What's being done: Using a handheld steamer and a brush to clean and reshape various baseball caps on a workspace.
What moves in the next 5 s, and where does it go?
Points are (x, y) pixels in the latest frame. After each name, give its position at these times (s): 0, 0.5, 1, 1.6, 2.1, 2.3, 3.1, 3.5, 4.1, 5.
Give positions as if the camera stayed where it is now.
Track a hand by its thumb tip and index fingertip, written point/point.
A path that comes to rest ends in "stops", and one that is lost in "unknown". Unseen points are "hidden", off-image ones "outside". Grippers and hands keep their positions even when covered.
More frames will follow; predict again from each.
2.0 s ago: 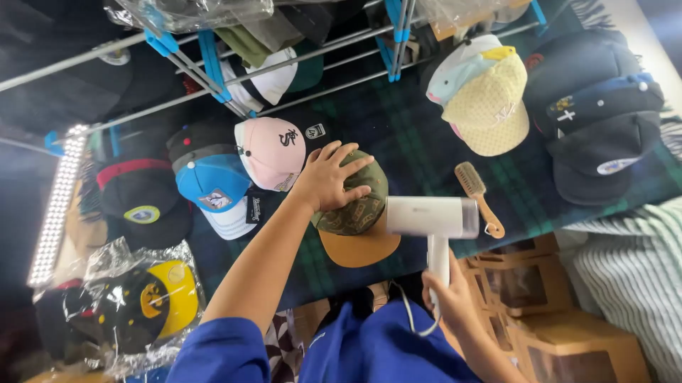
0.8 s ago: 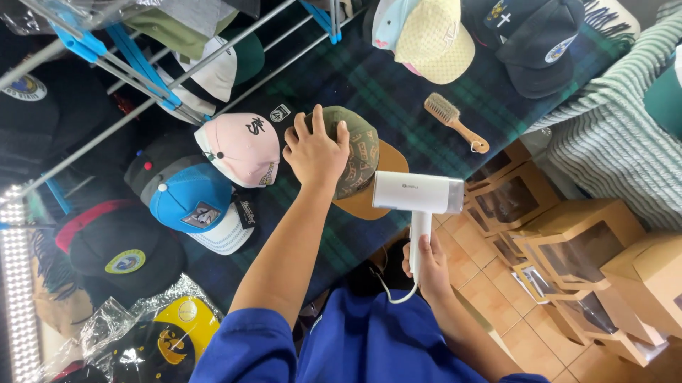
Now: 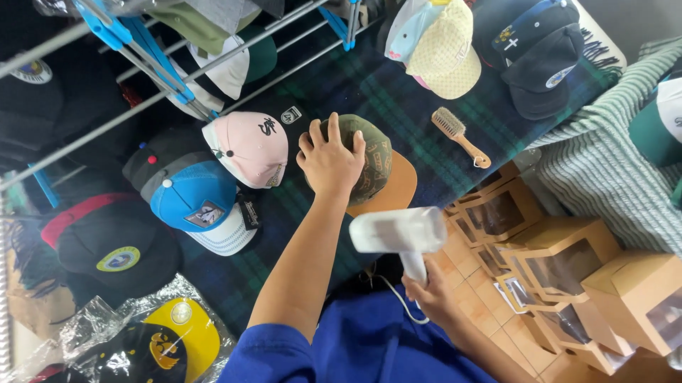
olive green cap with tan brim: (364, 166) (364, 164) (376, 157) (360, 170) (356, 173) (357, 172) (358, 166) (355, 170) (358, 167) (370, 157)
white handheld steamer: (400, 236) (433, 189) (430, 125) (403, 107) (406, 116) stops
wooden brush: (460, 137) (460, 137) (460, 137) (460, 137) (465, 133) (468, 134) (399, 229) (371, 230) (392, 222) (401, 145)
left hand: (357, 134)/(333, 116) (360, 134)/(335, 112) (362, 129)/(340, 109) (380, 211)/(372, 208) (369, 210)/(354, 211) (369, 211)/(356, 211) (357, 213)/(355, 202) (308, 231)/(350, 215) (315, 216)/(351, 205) (328, 143)/(307, 143)
right hand: (407, 281)/(408, 264) (432, 232)/(438, 219) (443, 165)/(441, 155) (417, 136)/(416, 142) (477, 158)/(476, 137) (482, 158)/(478, 134) (413, 250)/(404, 229) (391, 239)/(388, 233) (409, 240)/(400, 226) (416, 166)/(406, 152)

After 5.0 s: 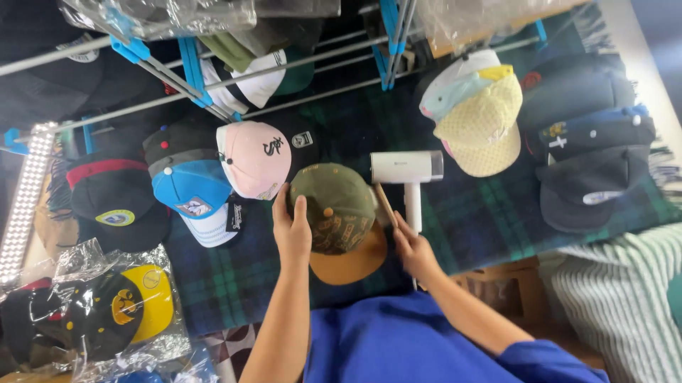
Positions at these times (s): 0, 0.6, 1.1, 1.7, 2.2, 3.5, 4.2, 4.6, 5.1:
olive green cap with tan brim: (339, 220) (336, 218) (332, 221) (353, 225) (334, 220) (337, 217) (334, 213) stops
wooden brush: (389, 211) (341, 170) (280, 206) (244, 272) (318, 163) (350, 271) (328, 227) (396, 220) (322, 262)
left hand: (299, 196)/(286, 185) (285, 197)/(280, 189) (268, 218)/(283, 201) (333, 261)/(332, 251) (308, 277)/(312, 269) (292, 252)/(314, 257) (328, 265)/(331, 260) (332, 262)/(334, 256) (295, 276)/(333, 256)
right hand: (396, 235)/(393, 217) (362, 175)/(350, 167) (336, 189)/(318, 179) (296, 246)/(300, 237) (347, 149)/(351, 146) (380, 286)/(369, 274) (357, 240)/(349, 224) (406, 239)/(405, 217) (345, 271)/(331, 253)

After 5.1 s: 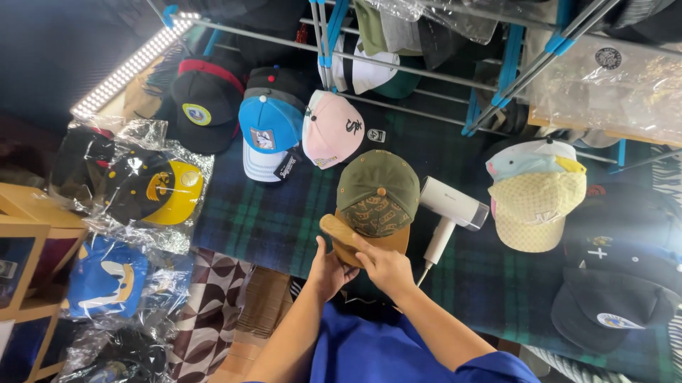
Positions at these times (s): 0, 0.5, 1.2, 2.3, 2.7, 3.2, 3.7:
wooden brush: (347, 236) (455, 270) (469, 258) (472, 272) stops
left hand: (317, 236)/(354, 240) (331, 220)/(345, 228) (342, 235)/(349, 235) (372, 241)/(331, 206) (374, 241)/(333, 209) (356, 233)/(337, 222) (357, 240)/(334, 221)
right hand: (360, 256)/(355, 235) (452, 293)/(462, 273) (444, 238)/(449, 226) (397, 203)/(409, 179) (384, 242)/(413, 213) (362, 242)/(411, 216) (352, 237)/(401, 211)

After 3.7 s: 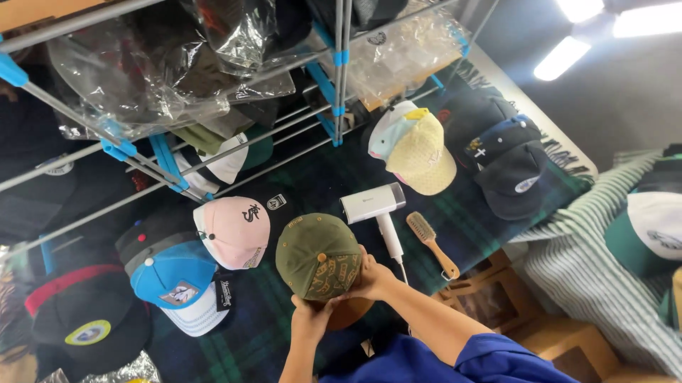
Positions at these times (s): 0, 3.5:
right hand: (333, 302)/(348, 244) (381, 256)/(377, 252)

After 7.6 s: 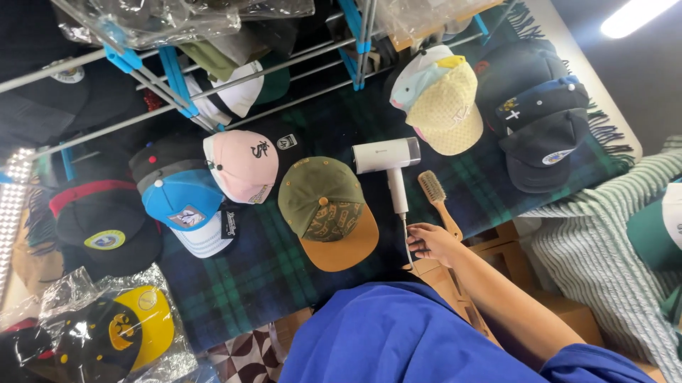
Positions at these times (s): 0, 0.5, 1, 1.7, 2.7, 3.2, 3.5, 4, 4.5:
right hand: (411, 230)/(408, 227) (396, 214)/(393, 212) (372, 218)/(365, 210) (374, 208)/(366, 211) (361, 216)/(356, 214) (367, 211)/(363, 214) (372, 214)/(363, 214) (373, 214)/(367, 217) (374, 220)/(362, 217)

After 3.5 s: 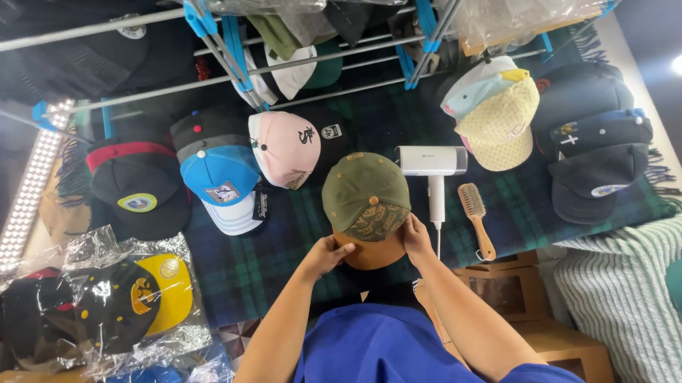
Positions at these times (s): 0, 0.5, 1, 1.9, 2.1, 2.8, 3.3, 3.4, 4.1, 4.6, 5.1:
olive green cap with tan brim: (367, 207) (368, 206) (372, 205) (379, 196) (369, 199) (378, 205) (386, 207) (383, 201) (373, 192) (371, 205) (370, 204)
left hand: (360, 244)/(352, 238) (333, 233)/(343, 236) (327, 227)/(346, 225) (315, 248)/(318, 243) (322, 218)/(315, 207) (325, 217)/(309, 193) (318, 210)/(316, 192) (318, 209)/(314, 190) (327, 198)/(316, 189) (339, 227)/(334, 220) (352, 239)/(326, 220)
right hand: (408, 212)/(397, 211) (408, 213)/(399, 214) (409, 219)/(395, 214) (426, 207)/(418, 195) (418, 196)/(411, 183) (428, 195)/(419, 161) (439, 183)/(425, 155) (439, 182)/(426, 155) (409, 181)/(410, 160) (413, 224)/(413, 192) (396, 224)/(400, 215)

